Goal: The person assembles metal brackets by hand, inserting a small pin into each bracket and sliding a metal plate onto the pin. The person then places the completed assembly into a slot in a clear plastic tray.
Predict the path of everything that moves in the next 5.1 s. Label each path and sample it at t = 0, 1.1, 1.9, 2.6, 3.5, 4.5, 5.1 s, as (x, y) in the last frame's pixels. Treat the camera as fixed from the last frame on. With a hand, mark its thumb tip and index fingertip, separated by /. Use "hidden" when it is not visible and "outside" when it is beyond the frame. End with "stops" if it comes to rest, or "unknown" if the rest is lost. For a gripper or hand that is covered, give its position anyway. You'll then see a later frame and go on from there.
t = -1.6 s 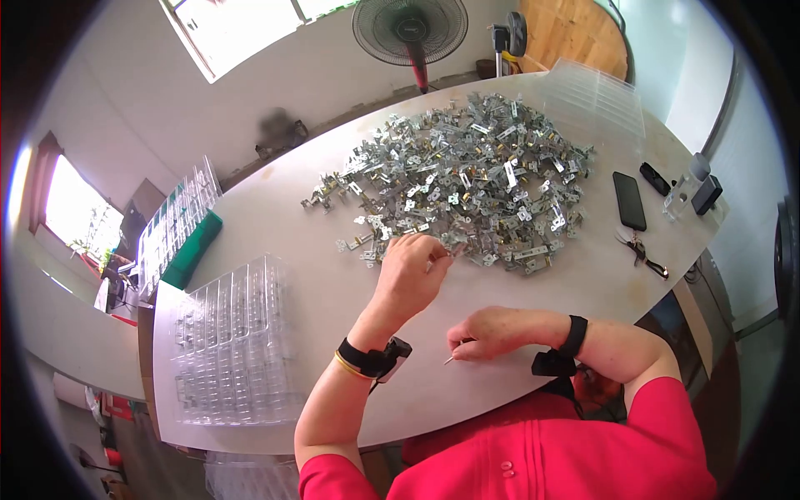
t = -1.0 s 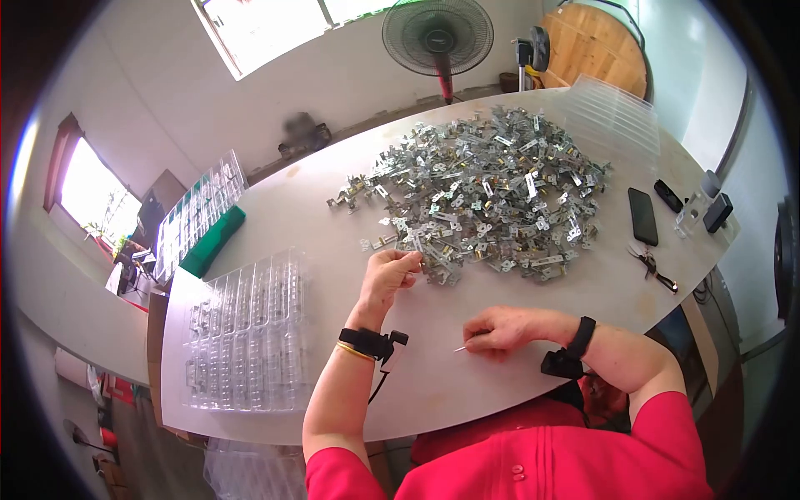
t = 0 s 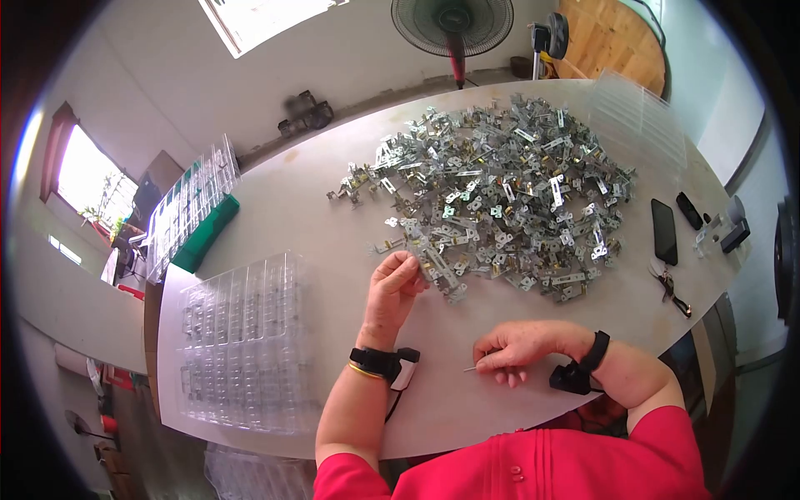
thin metal pin tool: (475, 367) (471, 364) (469, 364) (423, 233) (429, 243) (432, 263) (441, 238)
slotted metal bracket: (421, 261) (426, 267) (407, 270) (401, 272) (408, 272) (420, 289) (423, 289)
left hand: (411, 258)/(414, 261) (419, 265)/(417, 246) (395, 253)/(409, 241) (396, 251)/(406, 248) (406, 254)/(415, 251) (435, 269)/(428, 267) (430, 266)/(428, 265)
right hand: (480, 369)/(485, 375) (475, 364)/(482, 369) (476, 363)/(481, 373) (426, 243)/(418, 233) (439, 256)/(425, 240) (439, 267)/(447, 271) (446, 244)/(450, 246)

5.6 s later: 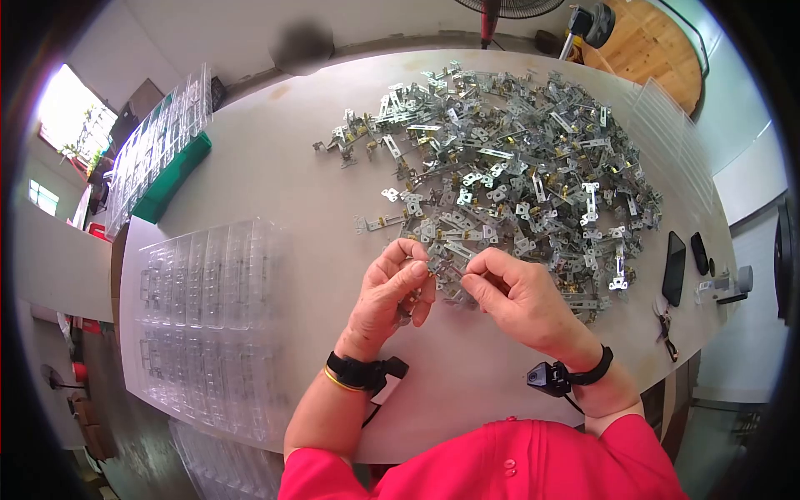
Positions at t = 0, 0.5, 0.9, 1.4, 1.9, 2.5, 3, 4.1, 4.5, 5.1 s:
thin metal pin tool: (461, 272) (465, 273) (476, 282) (484, 308) (489, 318) (500, 269) hidden (456, 286) (445, 293) (460, 260)
slotted metal bracket: (415, 290) (418, 295) (435, 308) (457, 334) (444, 331) (450, 314) (459, 301) (443, 277) (424, 285) (436, 289)
left hand: (421, 261)/(423, 258) (425, 266)/(423, 263) (442, 283)/(436, 274) (472, 322)/(466, 306) (466, 322)/(458, 306) (462, 301)/(450, 285) (472, 308)/(459, 283) (420, 250)/(432, 248) (421, 255)/(420, 248) (434, 263)/(444, 255)
right hand: (470, 282)/(475, 283) (476, 281)/(482, 280) (482, 288)/(476, 281) (491, 312)/(484, 317) (509, 310)/(512, 308) (518, 271)/(518, 265) (490, 296)/(490, 298) (470, 330)/(463, 311) (454, 314)/(453, 301) (475, 268)/(474, 262)

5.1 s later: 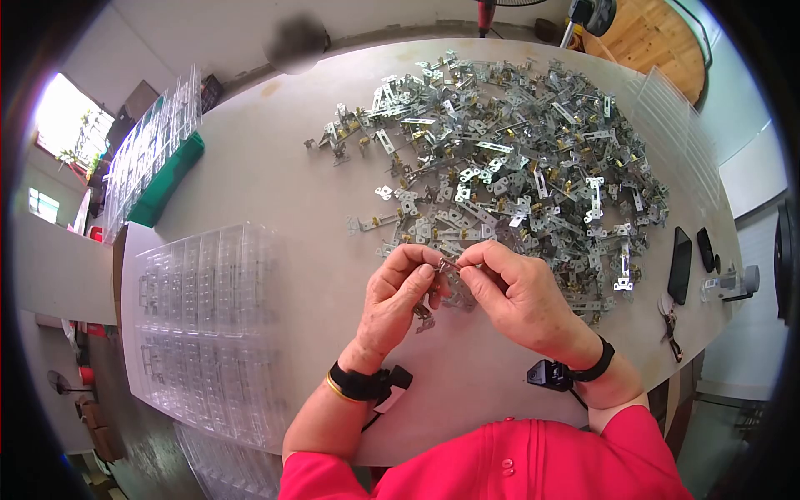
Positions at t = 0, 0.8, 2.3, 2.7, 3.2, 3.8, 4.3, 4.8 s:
thin metal pin tool: (455, 265) (454, 275) (467, 271) (470, 273) (471, 275) (468, 282) (480, 260) (473, 266)
slotted metal bracket: (431, 294) (441, 291) (436, 295) (438, 297) (446, 300) (470, 309) (473, 296) (468, 290)
left hand: (429, 267)/(439, 258) (448, 282)/(445, 263) (427, 271)/(425, 262) (428, 274)/(428, 264) (443, 284)/(440, 270) (466, 313)/(461, 289) (472, 314)/(463, 295) (457, 294)/(455, 273)
right hand: (470, 273)/(470, 267) (468, 286)/(467, 276) (481, 277)/(485, 276) (484, 279)/(488, 278) (485, 277)/(480, 271) (482, 289)/(486, 290) (495, 270)/(498, 264) (486, 275)/(489, 274)

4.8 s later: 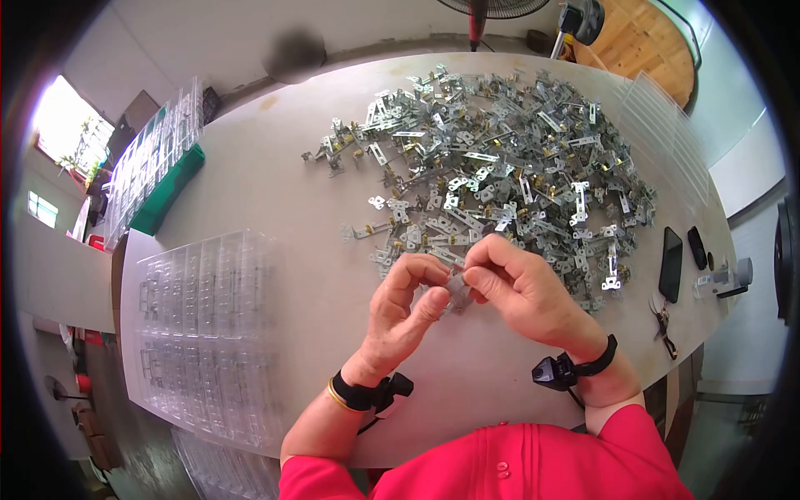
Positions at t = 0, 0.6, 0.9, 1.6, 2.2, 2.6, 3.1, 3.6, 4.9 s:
thin metal pin tool: (459, 266) (492, 230) (490, 228) (439, 282) (450, 278) (447, 287) (453, 283) (446, 382) (442, 368)
slotted metal bracket: (455, 289) (461, 261) (453, 241) (413, 259) (435, 279) (441, 283) (432, 275) (423, 283) (353, 309)
left hand: (444, 293)/(443, 274) (426, 276)/(438, 253) (431, 279)/(454, 262) (394, 260)/(412, 248) (421, 279)/(433, 273) (432, 285)/(437, 278) (421, 278)/(428, 269) (415, 268)/(425, 260) (347, 295)/(340, 294)
right hand: (472, 274)/(474, 274) (499, 240)/(498, 241) (498, 238)/(493, 238) (448, 287)/(449, 287) (465, 283)/(468, 280) (461, 288)/(468, 287) (469, 287)/(474, 285) (457, 380)/(459, 376) (455, 366)/(458, 368)

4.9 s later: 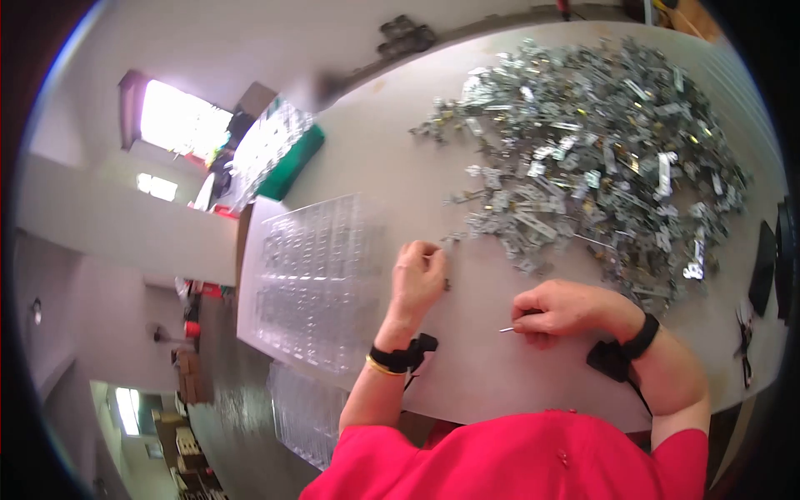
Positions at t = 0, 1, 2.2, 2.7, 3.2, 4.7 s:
slotted metal bracket: (445, 265) (278, 249) (264, 300) (263, 298) (264, 299) hidden
left hand: (440, 251)/(435, 251) (283, 251)/(279, 250) (270, 310)/(272, 307) (268, 310)/(273, 309) (269, 311)/(272, 310) (514, 247)/(528, 239)

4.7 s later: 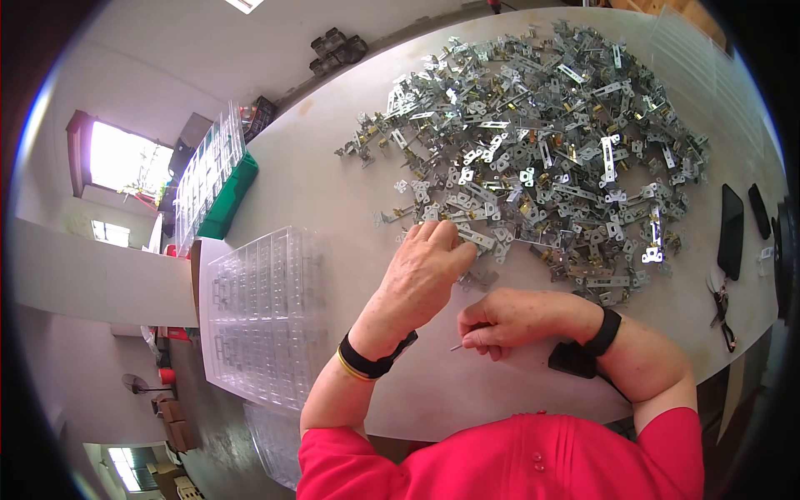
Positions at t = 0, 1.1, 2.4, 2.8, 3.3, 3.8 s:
thin metal pin tool: (460, 346) (457, 350) (481, 235) (483, 236) (487, 233) (483, 243)
slotted metal bracket: (474, 270) (456, 244) (453, 260) (456, 261) (468, 257) (475, 255)
left hand: (450, 263)/(464, 253) (444, 231)/(458, 224) (449, 236)/(459, 240) (452, 237)/(459, 239) (468, 246)/(470, 246) (481, 258)/(479, 254)
right hand: (469, 342)/(478, 344) (467, 347)/(477, 350) (498, 245)/(500, 238) (499, 245)/(504, 238) (494, 249)/(494, 226) (495, 252)/(501, 250)

